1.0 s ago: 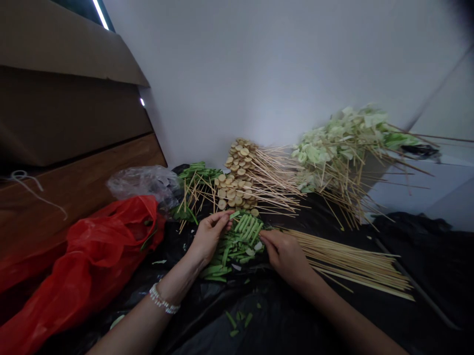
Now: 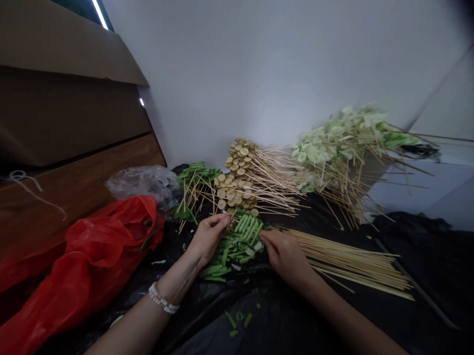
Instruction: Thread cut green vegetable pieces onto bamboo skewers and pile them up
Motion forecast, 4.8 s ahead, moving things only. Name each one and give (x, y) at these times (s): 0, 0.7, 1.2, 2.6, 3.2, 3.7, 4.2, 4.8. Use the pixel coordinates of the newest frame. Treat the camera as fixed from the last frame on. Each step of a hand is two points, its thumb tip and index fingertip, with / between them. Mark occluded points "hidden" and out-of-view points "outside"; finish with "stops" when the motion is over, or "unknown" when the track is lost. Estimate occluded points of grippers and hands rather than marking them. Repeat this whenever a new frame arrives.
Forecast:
bamboo skewer with green vegetable pieces: (250, 229) (250, 229) (250, 230) (256, 219) (251, 227) (250, 228) (249, 230) (227, 203)
cut green vegetable piece: (233, 216) (237, 217) (239, 223) (245, 212) hidden hidden hidden hidden
left hand: (232, 218)/(232, 215) (237, 221)/(236, 216) (237, 224)/(236, 220) (235, 222)/(236, 218) (231, 217)/(230, 212) (233, 220)/(232, 215) (236, 224)/(234, 219) (192, 189)/(200, 191)
right hand: (263, 239)/(257, 243) (263, 239)/(256, 241) (263, 241)/(256, 246) (270, 231)/(262, 229) (264, 238)/(256, 238) (264, 239)/(256, 240) (264, 241)/(255, 244) (265, 233)/(258, 232)

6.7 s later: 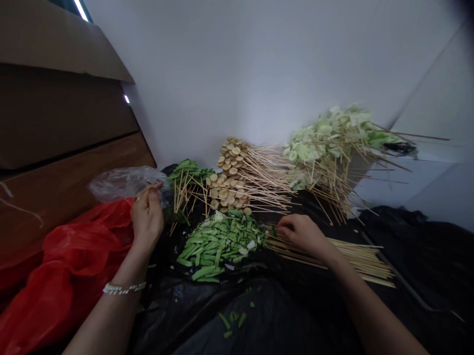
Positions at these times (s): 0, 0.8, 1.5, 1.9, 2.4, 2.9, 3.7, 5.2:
bamboo skewer with green vegetable pieces: hidden (258, 227) (251, 230) (250, 229) (254, 229) (253, 222) (246, 229) (248, 234)
cut green vegetable piece: hidden hidden hidden hidden hidden hidden (230, 217) (236, 232)
left hand: (155, 192)/(165, 182) (221, 226)/(222, 228) (222, 252)/(230, 248) (228, 238)/(235, 234) (234, 252)/(239, 250) (237, 240)/(238, 237) (229, 226)/(230, 220) (236, 234)/(235, 230)
right hand: (282, 228)/(278, 231) (266, 230)/(263, 232) (262, 240)/(252, 236) (265, 241)/(250, 233) (265, 238)/(257, 234) (269, 234)/(256, 220) (262, 242)/(248, 228) (259, 246)/(246, 236)

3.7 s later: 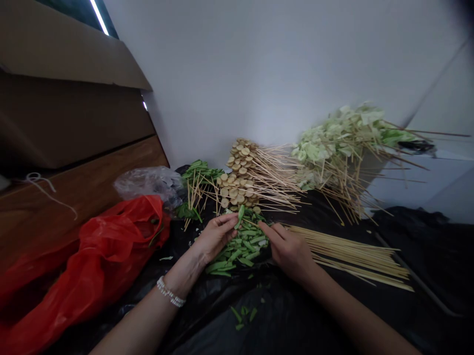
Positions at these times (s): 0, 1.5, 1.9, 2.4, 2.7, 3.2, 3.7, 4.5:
bamboo skewer with green vegetable pieces: (256, 225) (258, 230) (259, 225) (264, 219) (263, 220) (258, 222) (256, 225) (256, 229)
cut green vegetable piece: (241, 213) (247, 227) (253, 220) (258, 215) (258, 216) (254, 219) (251, 223) (250, 226)
cut green vegetable piece: hidden hidden hidden hidden hidden (235, 209) (235, 212) (240, 223)
left hand: (240, 221)/(241, 216) (247, 228)/(246, 226) (244, 222)/(245, 217) (251, 238)/(255, 233) (247, 237)/(251, 233) (237, 216)/(235, 211) (235, 217)/(234, 212) (242, 225)/(239, 221)
right hand: (272, 238)/(258, 224) (269, 241)/(256, 232) (268, 233)/(259, 227) (272, 227)/(264, 222) (272, 228)/(264, 223) (270, 234)/(260, 227) (270, 237)/(258, 228) (269, 241)/(256, 231)

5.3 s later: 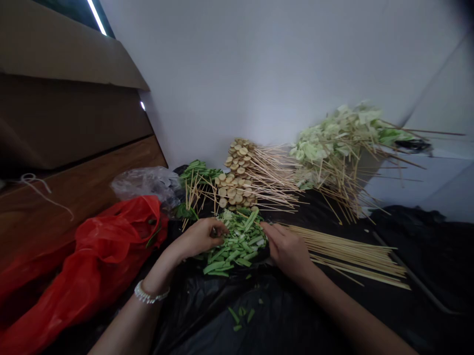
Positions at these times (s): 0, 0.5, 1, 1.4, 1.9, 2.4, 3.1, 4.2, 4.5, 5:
bamboo skewer with green vegetable pieces: (257, 223) (256, 224) (254, 226) (254, 229) (253, 230) (254, 227) (257, 223) (253, 228) stops
cut green vegetable piece: hidden (230, 220) (231, 215) (234, 222) (238, 224) (243, 223) (247, 218) hidden hidden hidden
cut green vegetable piece: hidden hidden hidden hidden hidden hidden (235, 238) (230, 217) (232, 221) (239, 226)
left hand: (224, 241)/(228, 236) (233, 225)/(233, 221) (231, 217)/(235, 215) (235, 220)/(235, 219) (237, 223)/(235, 222) (241, 228)/(239, 225) (237, 242)/(237, 242) (231, 219)/(230, 217) (234, 221)/(233, 220) (238, 226)/(237, 225)
right hand: (269, 235)/(259, 225) (269, 236)/(258, 225) (269, 239)/(256, 228) (268, 240)/(255, 230) (267, 242)/(254, 231) (268, 239)/(256, 228) (270, 235)/(259, 225) (269, 240)/(256, 229) (267, 241)/(255, 230) (266, 243)/(253, 234)

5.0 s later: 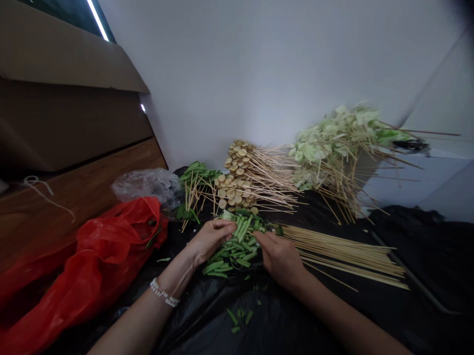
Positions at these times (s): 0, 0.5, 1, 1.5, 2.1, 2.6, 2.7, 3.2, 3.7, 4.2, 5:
cut green vegetable piece: hidden hidden (230, 228) (230, 216) (231, 220) (231, 222) (231, 222) (235, 226) (239, 220) (238, 221) hidden
left hand: (236, 227)/(235, 226) (229, 237)/(229, 237) (232, 233)/(233, 231) (229, 221)/(229, 215) (232, 221)/(233, 218) (233, 223)/(234, 220) (232, 222)/(231, 218) (235, 228)/(234, 225) (219, 225)/(222, 228) (205, 236)/(211, 234) (234, 224)/(233, 220)
right hand: (265, 243)/(251, 235) (269, 236)/(257, 226) (267, 238)/(256, 227) (267, 239)/(255, 230) (267, 240)/(254, 231) (265, 242)/(253, 232) (266, 242)/(253, 231) (264, 243)/(252, 235) (267, 238)/(255, 230) stops

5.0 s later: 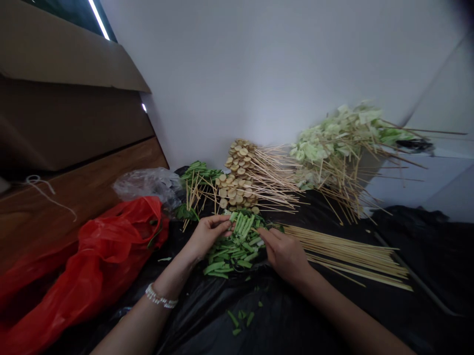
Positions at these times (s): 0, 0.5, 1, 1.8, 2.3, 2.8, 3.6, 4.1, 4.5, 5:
bamboo skewer with green vegetable pieces: (252, 229) (251, 229) (250, 231) (247, 226) (242, 228) (243, 227) (257, 203) (253, 211) (247, 220) (242, 226)
left hand: (235, 224)/(234, 220) (231, 221)/(232, 219) (232, 224)/(232, 220) (228, 218)/(227, 216) (234, 225)/(233, 224) (235, 225)/(235, 224) (227, 230)/(228, 224) (234, 244)/(235, 239) (236, 223)/(233, 222) (236, 223)/(232, 222)
right hand: (269, 241)/(255, 230) (268, 241)/(255, 231) (267, 242)/(254, 233) (264, 239)/(255, 232) (265, 243)/(254, 239) (267, 241)/(255, 237) (278, 224)/(269, 220) (272, 229)/(262, 225) (265, 236)/(256, 230) (265, 242)/(254, 235)

